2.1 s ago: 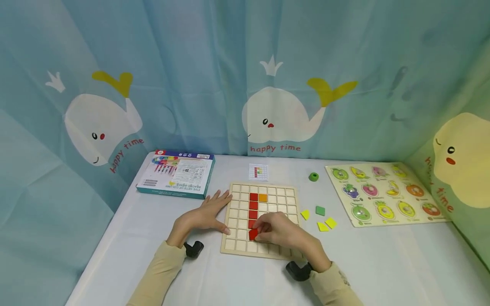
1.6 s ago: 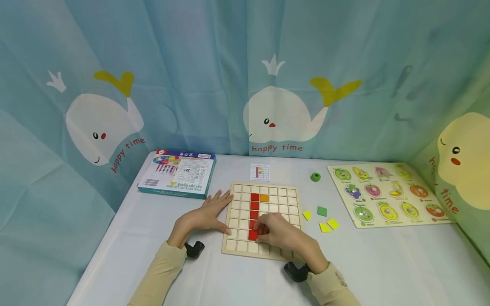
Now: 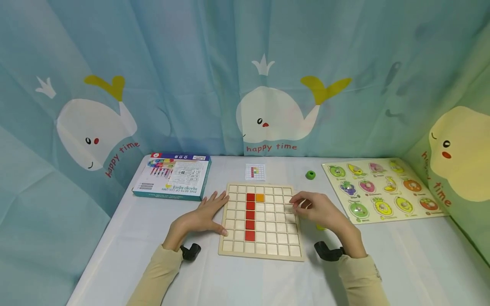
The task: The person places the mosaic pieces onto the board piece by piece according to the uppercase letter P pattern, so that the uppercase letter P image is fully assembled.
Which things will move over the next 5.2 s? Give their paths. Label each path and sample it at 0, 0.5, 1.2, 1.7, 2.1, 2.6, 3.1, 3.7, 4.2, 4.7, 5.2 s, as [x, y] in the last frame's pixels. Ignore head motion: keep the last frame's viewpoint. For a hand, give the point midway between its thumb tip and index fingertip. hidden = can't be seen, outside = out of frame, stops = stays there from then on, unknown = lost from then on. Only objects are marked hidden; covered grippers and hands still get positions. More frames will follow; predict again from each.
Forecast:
green square tile: [317, 209] [317, 209] [317, 209] [318, 208] [317, 209] [316, 208] [308, 204] [297, 202] [291, 203] [283, 205] [272, 207]
right hand: [302, 207] [314, 207] [320, 212] [320, 213] [326, 210] [326, 210] [319, 203] [309, 201] [303, 203] [295, 205] [284, 207]

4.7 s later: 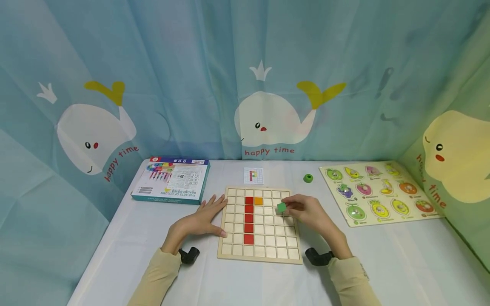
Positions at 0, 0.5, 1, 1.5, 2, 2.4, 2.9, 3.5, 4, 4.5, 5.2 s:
green square tile: [281, 207] [270, 210] [259, 212] [258, 219] stops
yellow triangle tile: [302, 216] [302, 216] [302, 216] [302, 216] [302, 216] [301, 216] [301, 216] [301, 216] [305, 217] [296, 217] [274, 217]
right hand: [293, 207] [282, 209] [272, 212] [270, 217] [271, 219] [277, 218] [297, 219] [310, 215] [312, 219] [305, 215] [285, 213]

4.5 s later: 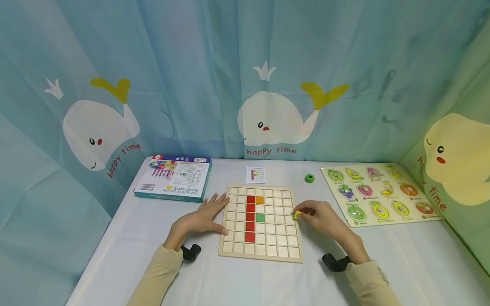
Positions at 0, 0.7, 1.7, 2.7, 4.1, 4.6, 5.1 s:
yellow triangle tile: [297, 216] [275, 216] [269, 218] stops
yellow square tile: [328, 224] [328, 224] [328, 224] [328, 224] [327, 224] [326, 223] [312, 216]
right hand: [306, 214] [286, 212] [277, 216] [288, 216] [336, 226] [333, 224] [322, 213]

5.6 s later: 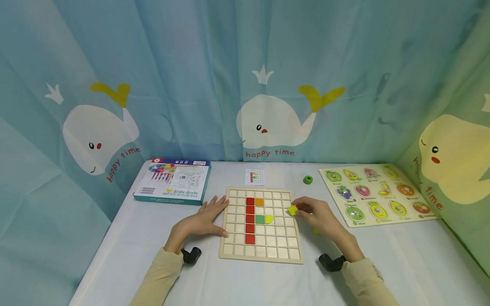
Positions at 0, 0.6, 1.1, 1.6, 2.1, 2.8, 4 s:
yellow square tile: [292, 210] [279, 210] [278, 209] [270, 207] stops
right hand: [304, 209] [291, 208] [285, 205] [280, 205] [280, 207] [292, 210] [325, 232]

